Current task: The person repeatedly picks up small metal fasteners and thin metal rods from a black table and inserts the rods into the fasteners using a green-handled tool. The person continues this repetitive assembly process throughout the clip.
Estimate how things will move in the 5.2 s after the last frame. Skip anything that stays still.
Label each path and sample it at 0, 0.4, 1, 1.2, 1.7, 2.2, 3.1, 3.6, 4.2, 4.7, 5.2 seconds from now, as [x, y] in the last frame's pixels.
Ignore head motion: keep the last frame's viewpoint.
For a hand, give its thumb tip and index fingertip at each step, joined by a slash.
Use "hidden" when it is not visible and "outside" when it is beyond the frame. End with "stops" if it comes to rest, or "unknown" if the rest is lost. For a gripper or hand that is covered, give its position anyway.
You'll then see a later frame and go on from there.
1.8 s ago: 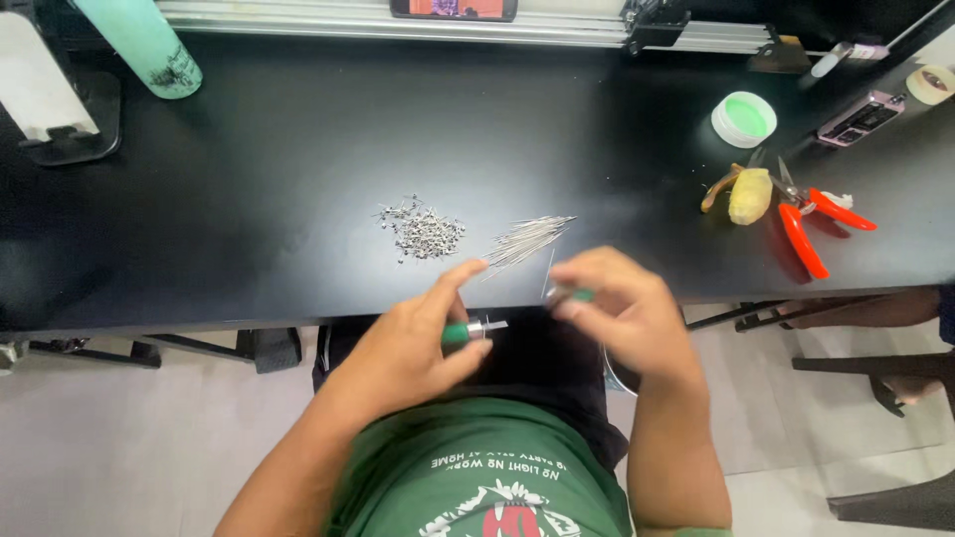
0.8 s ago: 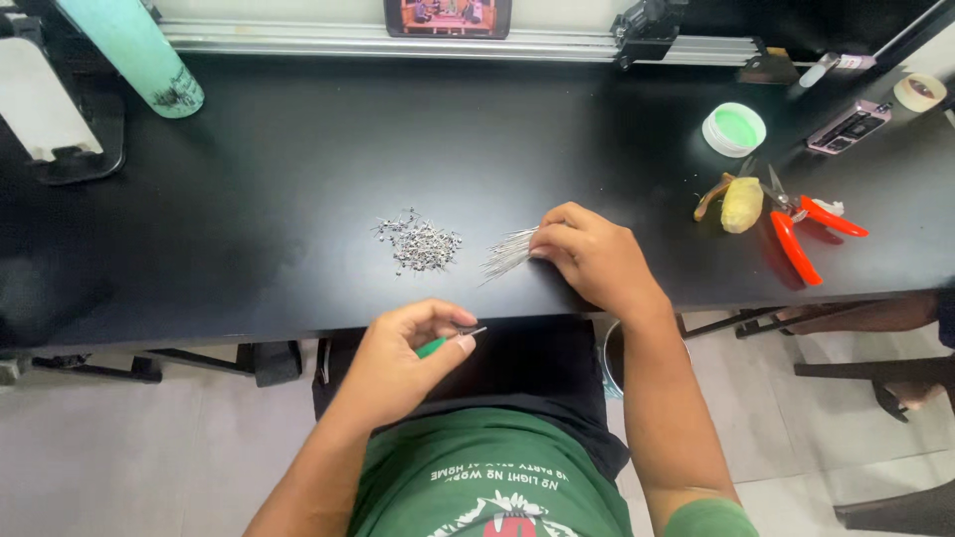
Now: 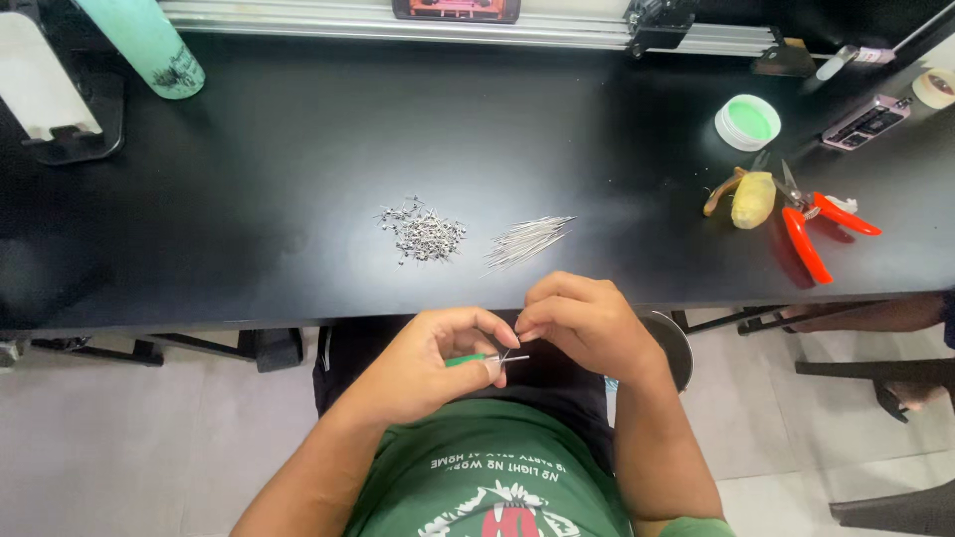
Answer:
green-handled tool with thin metal shaft: [482, 361] [469, 343] [484, 349] [477, 348] [472, 354] [475, 348] [371, 265] [480, 361] [479, 365] [470, 349] [485, 353]
green-handled tool with wide metal socket: hidden [537, 331] [522, 348] [515, 341] [513, 349] [515, 345] hidden hidden [559, 316] [535, 337] [525, 350]
thin metal rod: [509, 348] [482, 310] [500, 330] [492, 354] [488, 360] [493, 349] hidden hidden hidden hidden hidden
thin metal rod: hidden hidden hidden hidden hidden hidden hidden [522, 328] [511, 335] [488, 314] [503, 338]
left hand: [495, 367]/[515, 345] [489, 351]/[488, 327] [497, 362]/[492, 328] [476, 351]/[488, 342] [471, 355]/[491, 350] [478, 358]/[505, 323] [408, 257]/[384, 226] [487, 366]/[510, 335] [495, 372]/[510, 352] [488, 355]/[489, 331] [497, 364]/[495, 327]
right hand: [522, 321]/[523, 327] [533, 344]/[528, 325] [535, 321]/[537, 368] [518, 334]/[513, 332] [518, 363]/[510, 347] [515, 346]/[509, 340] [549, 246]/[547, 244] [525, 313]/[534, 319] [523, 324]/[514, 305] [533, 348]/[531, 339] [539, 319]/[542, 372]

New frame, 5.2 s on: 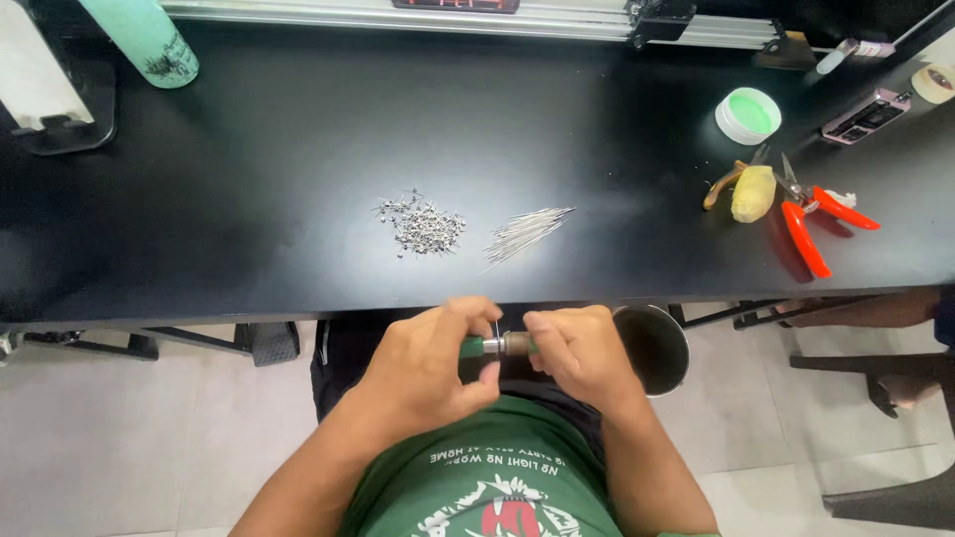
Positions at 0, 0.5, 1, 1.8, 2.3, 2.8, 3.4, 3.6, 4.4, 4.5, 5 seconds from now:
green-handled tool with thin metal shaft: [480, 346] [479, 342] [478, 340] [432, 288] [373, 257] [379, 262] [381, 229] [382, 235] [424, 270] [442, 282] [475, 319]
green-handled tool with wide metal socket: [521, 343] [518, 340] [515, 333] [586, 253] hidden hidden hidden hidden hidden [600, 227] [573, 257]
left hand: [493, 358]/[490, 321] [476, 336]/[506, 312] [470, 336]/[489, 332] [452, 297]/[447, 226] [409, 260]/[394, 214] [415, 257]/[405, 228] [413, 231]/[410, 197] [415, 239]/[411, 207] [449, 271]/[462, 244] [471, 286]/[486, 260] [494, 330]/[516, 309]
right hand: [535, 312]/[538, 365] [527, 307]/[535, 357] [523, 318]/[508, 322] [571, 263]/[565, 224] [551, 250]/[552, 244] [549, 246]/[547, 245] [548, 218]/[551, 218] [545, 223]/[548, 222] [553, 210]/[552, 214] [555, 215]/[555, 218] [534, 274]/[534, 285]

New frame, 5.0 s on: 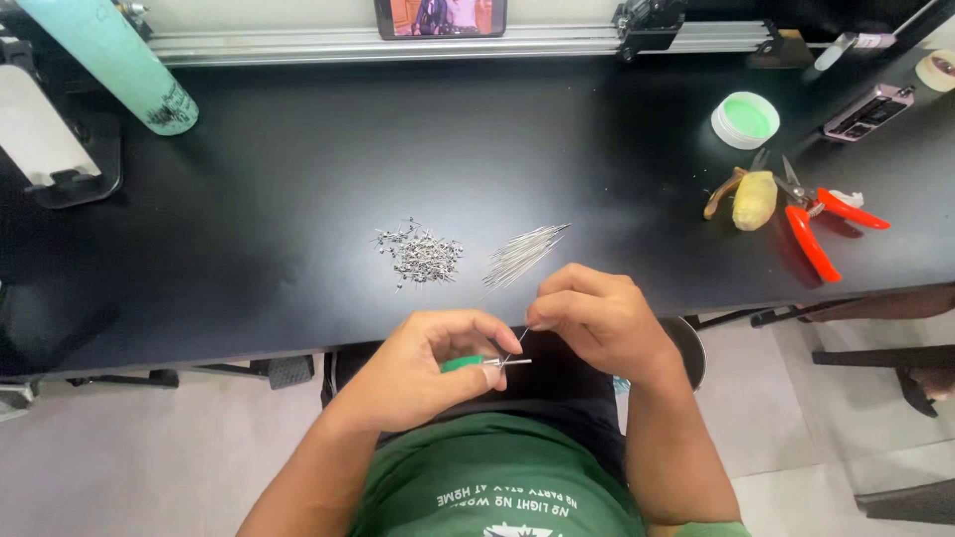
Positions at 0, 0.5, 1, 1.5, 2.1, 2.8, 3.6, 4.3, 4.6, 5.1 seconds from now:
green-handled tool with thin metal shaft: [476, 362] [466, 343] [479, 362] [474, 367] [478, 366] [422, 317] [469, 358] [478, 374] [460, 356] [464, 371]
green-handled tool with wide metal socket: [571, 291] [540, 332] [525, 359] [519, 360] [514, 359] [593, 268] hidden hidden [538, 340] [507, 367]
thin metal rod: [518, 342] [482, 311] [507, 388] [496, 378] [492, 367] hidden hidden hidden hidden hidden
thin metal rod: hidden hidden hidden hidden hidden hidden hidden [515, 351] [478, 326] [492, 345]
left hand: [495, 373]/[516, 350] [483, 353]/[485, 329] [493, 376]/[495, 347] [480, 367]/[507, 318] [475, 371]/[494, 357] [447, 324]/[431, 255] [492, 363]/[504, 345] [495, 383]/[516, 355] [483, 364]/[483, 338] [481, 382]/[494, 355]
right hand: [533, 311]/[534, 321] [538, 343]/[539, 326] [534, 363]/[532, 357] [526, 360]/[514, 349] [524, 335]/[520, 355] [577, 287]/[566, 248] [557, 255]/[554, 265] [523, 327]/[524, 335] [537, 351]/[522, 327] [525, 375]/[516, 385]

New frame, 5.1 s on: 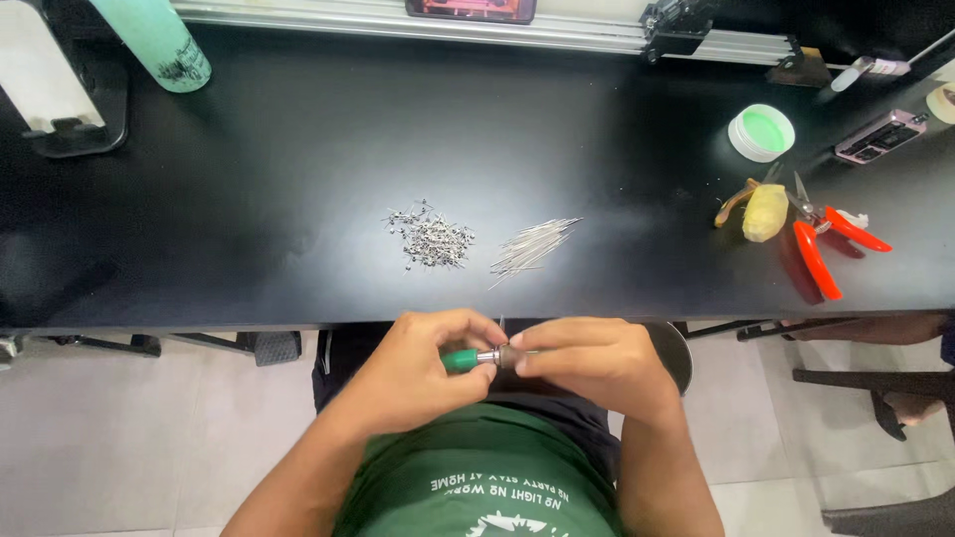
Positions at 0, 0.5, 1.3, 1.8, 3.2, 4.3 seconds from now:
green-handled tool with thin metal shaft: [470, 358] [479, 353] [478, 356] [418, 296] [476, 350] [487, 355]
green-handled tool with wide metal socket: [515, 357] [509, 350] [518, 355] [596, 269] [556, 311] [516, 352]
thin metal rod: [500, 334] [490, 367] [494, 361] hidden hidden hidden
thin metal rod: hidden hidden hidden hidden [500, 327] [498, 369]
left hand: [487, 369]/[501, 344] [470, 352]/[479, 348] [479, 359]/[498, 348] [445, 299]/[427, 232] [490, 364]/[505, 338] [482, 353]/[493, 352]
right hand: [533, 365]/[523, 375] [520, 371]/[511, 352] [519, 362]/[510, 351] [574, 278]/[567, 250] [553, 324]/[531, 288] [525, 371]/[516, 353]

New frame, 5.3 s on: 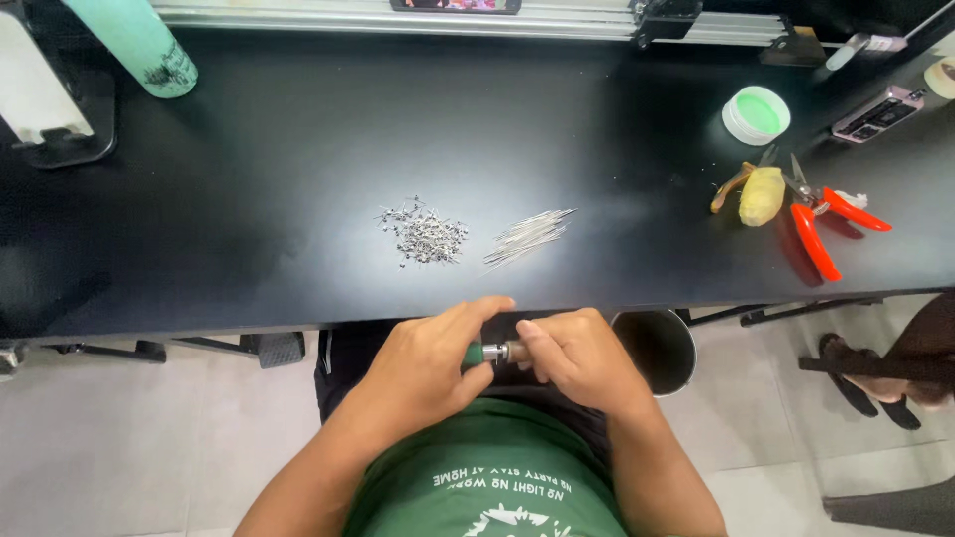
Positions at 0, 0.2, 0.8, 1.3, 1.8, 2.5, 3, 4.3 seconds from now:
green-handled tool with thin metal shaft: [480, 354] [470, 345] [352, 269] [470, 345] [477, 356] [471, 352] [479, 348] [469, 341]
green-handled tool with wide metal socket: [519, 352] [524, 338] hidden hidden [552, 297] [512, 350] [512, 344] [540, 326]
thin metal rod: hidden hidden hidden [535, 309] [509, 311] [497, 322] [491, 361] [492, 337]
left hand: [483, 359]/[508, 301] [478, 364]/[493, 284] [391, 259]/[372, 221] [489, 353]/[505, 320] [492, 367]/[506, 341] [488, 363]/[495, 337] [474, 350]/[490, 343] [483, 365]/[491, 284]
right hand: [523, 325]/[536, 378] [530, 345]/[516, 325] [547, 231]/[549, 235] [553, 277]/[555, 287] [544, 308]/[515, 287] [528, 353]/[523, 367] [516, 367]/[510, 339] [543, 334]/[527, 311]

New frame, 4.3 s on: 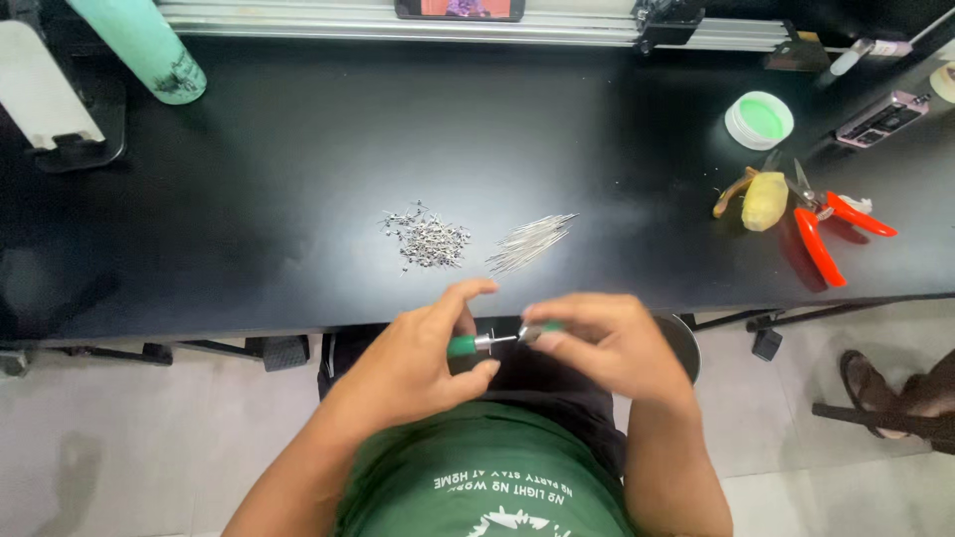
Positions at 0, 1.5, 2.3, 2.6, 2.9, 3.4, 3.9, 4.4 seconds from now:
green-handled tool with thin metal shaft: [470, 345] [473, 339] [484, 349] [483, 352] [483, 349] [479, 352] [472, 335] [381, 259]
green-handled tool with wide metal socket: [540, 330] [558, 308] [527, 346] [516, 347] [517, 343] [520, 346] [554, 308] hidden
thin metal rod: hidden [494, 310] [503, 328] [497, 365] [497, 360] [496, 354] [493, 329] hidden
left hand: [483, 368]/[492, 288] [489, 351]/[498, 324] [502, 366]/[494, 325] [478, 355]/[495, 344] [477, 353]/[495, 343] [477, 358]/[498, 344] [486, 363]/[491, 266] [416, 249]/[370, 200]
right hand: [543, 338]/[527, 315] [555, 320]/[536, 291] [541, 315]/[544, 367] [523, 356]/[514, 346] [524, 344]/[516, 330] [521, 361]/[509, 343] [552, 323]/[541, 294] [547, 231]/[546, 225]

